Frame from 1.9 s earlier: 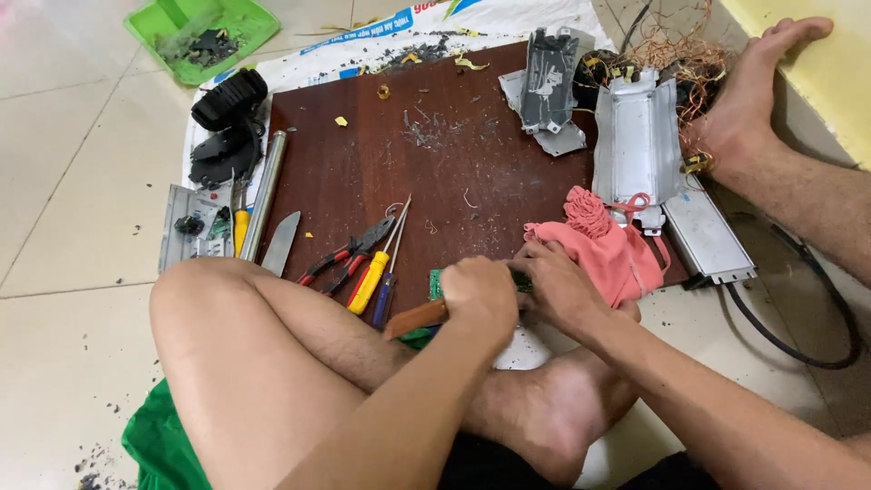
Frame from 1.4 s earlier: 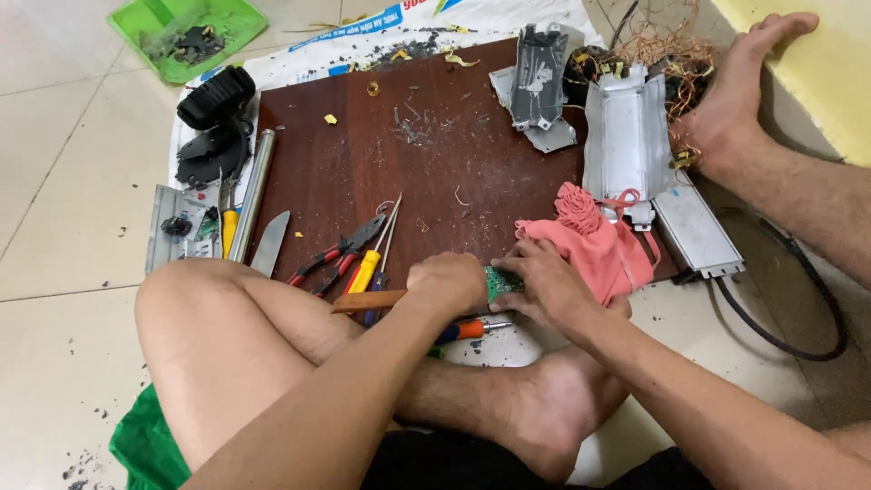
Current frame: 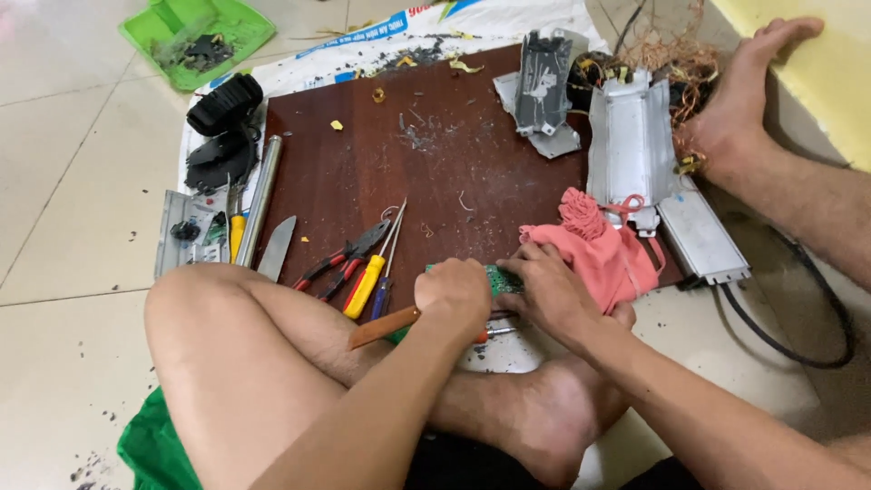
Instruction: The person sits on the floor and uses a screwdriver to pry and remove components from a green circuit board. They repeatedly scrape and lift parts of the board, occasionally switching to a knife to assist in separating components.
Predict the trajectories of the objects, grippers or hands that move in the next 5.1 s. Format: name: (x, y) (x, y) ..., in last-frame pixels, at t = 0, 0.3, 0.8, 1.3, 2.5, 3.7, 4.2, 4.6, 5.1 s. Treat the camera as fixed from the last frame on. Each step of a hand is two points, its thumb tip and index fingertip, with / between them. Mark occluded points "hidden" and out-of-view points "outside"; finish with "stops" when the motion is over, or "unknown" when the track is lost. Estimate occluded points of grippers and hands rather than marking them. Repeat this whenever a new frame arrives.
green circuit board: (493, 279) (494, 277) (496, 279) (494, 276) (471, 260) (482, 249) (477, 252) stops
knife with brown wooden handle: (393, 323) (401, 323) (383, 291) (385, 322) (389, 337) (395, 356) hidden hidden hidden
left hand: (465, 288)/(464, 291) (464, 287)/(466, 291) (461, 279)/(461, 280) (459, 283)/(455, 288) (462, 297)/(465, 302) (492, 289)/(471, 301) (492, 292)/(470, 305) (498, 294)/(477, 311) (493, 302)/(492, 316)
right hand: (500, 305)/(500, 269) (504, 303)/(499, 269) (502, 306)/(501, 266) (501, 300)/(499, 264) (507, 300)/(515, 260) (512, 301)/(525, 262) (520, 302)/(524, 260) (514, 296)/(523, 258) (510, 296)/(521, 255)

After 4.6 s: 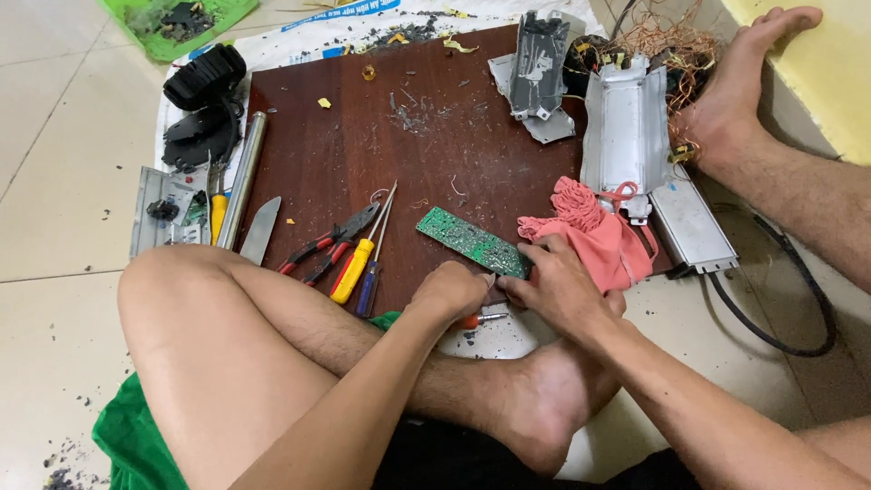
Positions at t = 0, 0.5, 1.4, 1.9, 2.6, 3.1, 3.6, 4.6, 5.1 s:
left hand: (492, 286)/(469, 302) (487, 293)/(485, 308) (499, 278)/(479, 292) (476, 282)/(477, 292) (495, 280)/(468, 291) (499, 280)/(478, 288) (491, 276)/(477, 287) (467, 277)/(464, 279) (475, 284)/(469, 291)

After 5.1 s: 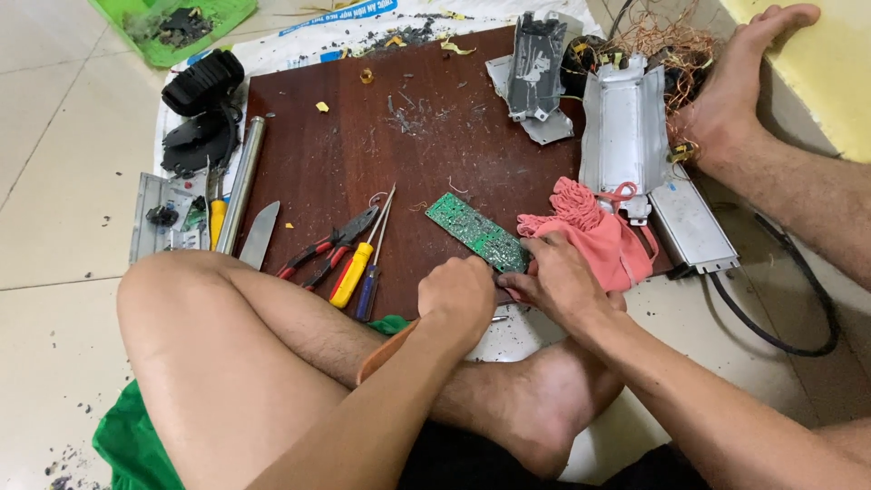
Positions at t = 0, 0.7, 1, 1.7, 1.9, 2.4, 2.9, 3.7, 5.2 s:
knife with brown wooden handle: (391, 348) hidden hidden (395, 358) (392, 358) (384, 321) (379, 302) (375, 323) (368, 289)
left hand: (474, 284)/(469, 291) (489, 269)/(469, 283) (488, 276)/(473, 287) (467, 283)/(462, 293) (476, 273)/(460, 288) (469, 281)/(470, 279) (463, 280)/(470, 273) (458, 280)/(464, 279) (468, 274)/(458, 279)

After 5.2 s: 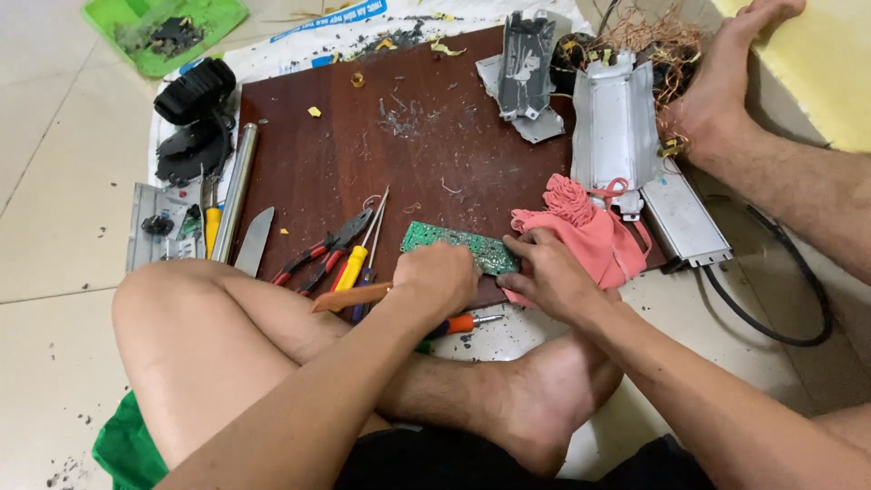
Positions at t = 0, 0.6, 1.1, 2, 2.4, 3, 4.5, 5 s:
knife with brown wooden handle: (362, 294) (368, 268) (354, 319) hidden hidden hidden (379, 326) (372, 329)
left hand: (462, 277)/(453, 281) (462, 273)/(459, 279) (469, 280)/(454, 287) (478, 280)/(474, 296) (477, 284)/(464, 296) (478, 288)/(474, 302) (478, 282)/(462, 287) (468, 275)/(454, 282)

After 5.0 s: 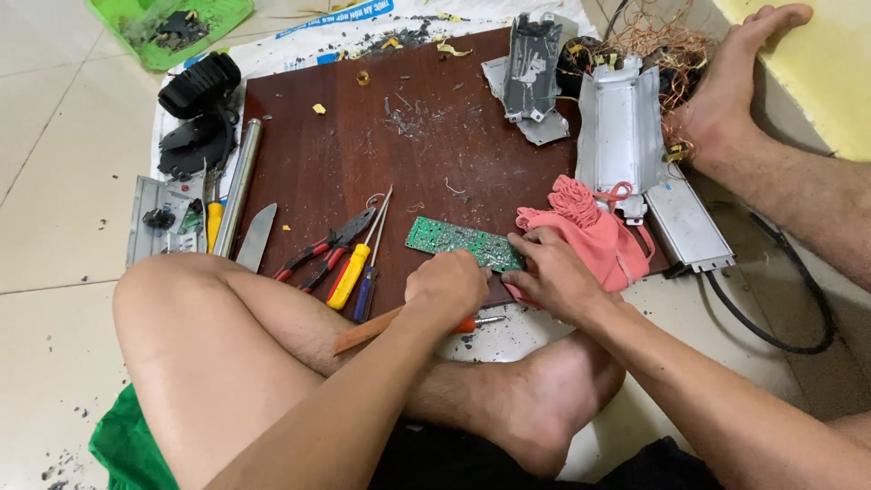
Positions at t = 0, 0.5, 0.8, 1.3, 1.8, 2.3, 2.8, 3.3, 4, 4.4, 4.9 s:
knife with brown wooden handle: (376, 327) (368, 314) (372, 278) (379, 283) (377, 285) (377, 327) (378, 348) (382, 333) stops
left hand: (473, 275)/(458, 281) (484, 276)/(467, 283) (466, 271)/(467, 278) (480, 269)/(469, 275) (463, 285)/(465, 290) (454, 283)/(453, 285) (465, 278)/(454, 289) (460, 281)/(461, 288) (457, 282)/(461, 287) (487, 279)/(469, 293) (490, 279)/(478, 295)
right hand: (507, 282)/(508, 239) (509, 283)/(508, 239) (510, 282)/(506, 238) (512, 285)/(506, 240) (514, 282)/(511, 239) (506, 289)/(513, 247) (505, 290)/(518, 247) stops

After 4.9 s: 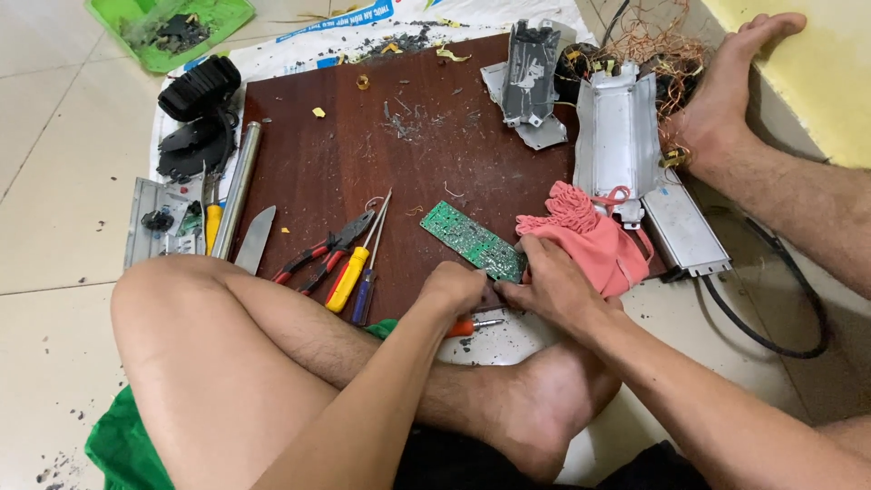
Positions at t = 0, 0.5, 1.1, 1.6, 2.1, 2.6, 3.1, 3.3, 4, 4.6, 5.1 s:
green circuit board: (472, 242) (477, 242) (470, 244) (470, 245) (472, 245) (477, 241) (479, 240) (478, 238) (476, 239) (484, 237) (482, 193)
knife with brown wooden handle: (380, 330) (381, 331) (381, 347) (384, 347) (397, 350) (409, 354) (421, 357) (409, 369) (386, 317) (415, 337) (438, 354)
pink cloth: (588, 244) (588, 244) (588, 244) (588, 244) (588, 244) (588, 244) (588, 244) (588, 244) (588, 244) (596, 239) (583, 265)
left hand: (491, 280)/(478, 295) (481, 274)/(466, 282) (475, 282)/(459, 292) (463, 282)/(455, 289) (482, 279)/(465, 287) (484, 275)/(465, 291) (477, 283)/(473, 294) (482, 282)/(471, 291) (474, 283)/(475, 291) (466, 296)/(460, 298) (484, 259)/(467, 263)
right hand: (503, 294)/(519, 254) (509, 296)/(523, 258) (504, 295)/(517, 256) (501, 298)/(516, 257) (503, 299)/(520, 261) (508, 299)/(527, 263) (503, 299)/(526, 265) (504, 298)/(528, 265) (508, 295)/(525, 261) (538, 248)/(543, 232) (447, 227)/(495, 226)

